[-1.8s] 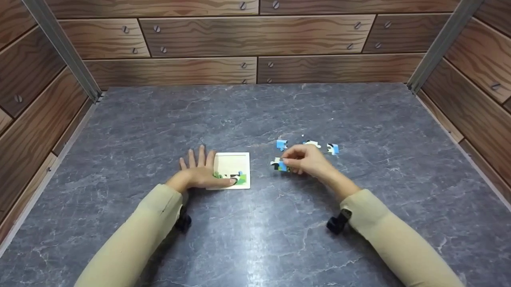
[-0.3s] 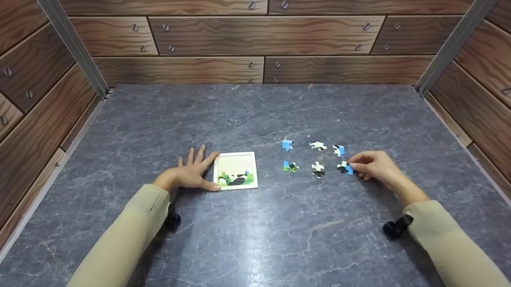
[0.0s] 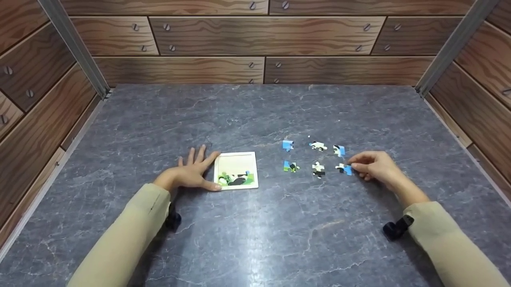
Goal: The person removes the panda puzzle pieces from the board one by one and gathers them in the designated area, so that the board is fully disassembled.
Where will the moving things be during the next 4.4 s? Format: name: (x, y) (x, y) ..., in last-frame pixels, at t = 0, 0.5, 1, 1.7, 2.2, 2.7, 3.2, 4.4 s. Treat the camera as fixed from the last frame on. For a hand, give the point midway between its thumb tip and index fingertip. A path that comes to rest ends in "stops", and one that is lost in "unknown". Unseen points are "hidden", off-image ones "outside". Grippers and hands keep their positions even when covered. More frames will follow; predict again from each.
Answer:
right hand: (354, 167) (344, 166) (315, 165) (274, 169) (253, 170) (238, 173) (236, 177) (236, 177)

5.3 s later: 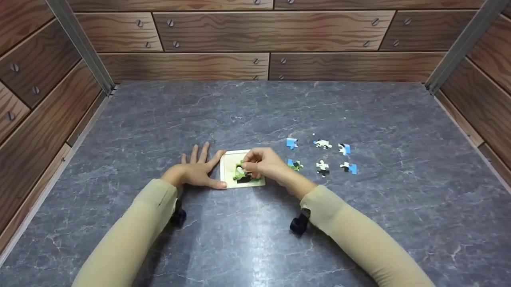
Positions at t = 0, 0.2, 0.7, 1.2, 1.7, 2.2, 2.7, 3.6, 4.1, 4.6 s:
green leafy corner puzzle piece with white patch: (240, 172) (247, 171) (263, 174) (284, 178) (295, 190) stops
right hand: (251, 169) (257, 169) (272, 172) (293, 177) (304, 188) (307, 190) (303, 184) (272, 174) (258, 170) (253, 170)

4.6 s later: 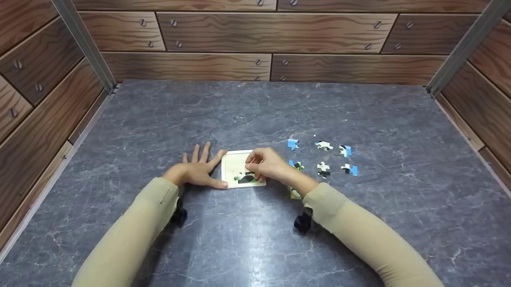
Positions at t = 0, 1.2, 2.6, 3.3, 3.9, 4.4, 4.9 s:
mostly black panda body puzzle piece: (245, 178) (244, 178) (254, 178) (279, 177) (303, 180) (317, 187) (326, 192)
right hand: (254, 170) (251, 177) (264, 177) (288, 176) (311, 178) (325, 185) (334, 191)

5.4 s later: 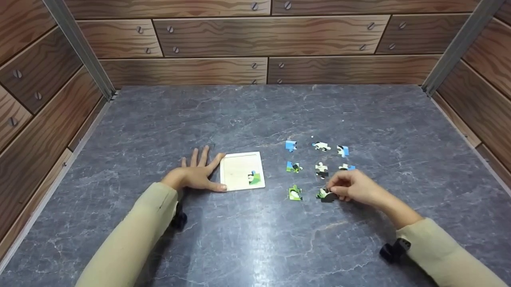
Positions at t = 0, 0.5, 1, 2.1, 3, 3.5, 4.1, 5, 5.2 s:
right hand: (334, 193) (336, 191) (325, 188) (288, 179) (262, 177) (260, 177) (260, 179) (260, 175) (260, 175)

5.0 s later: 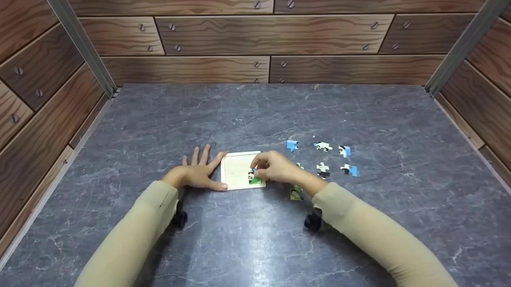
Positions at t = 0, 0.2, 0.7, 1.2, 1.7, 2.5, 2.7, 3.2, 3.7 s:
green grass corner puzzle piece with blue tab: (255, 178) (255, 178) (255, 178) (257, 179) (266, 181) (295, 184) (304, 185) (327, 190) (345, 197)
right hand: (260, 175) (261, 174) (260, 176) (263, 175) (272, 176) (301, 178) (308, 180) (331, 184) (348, 191)

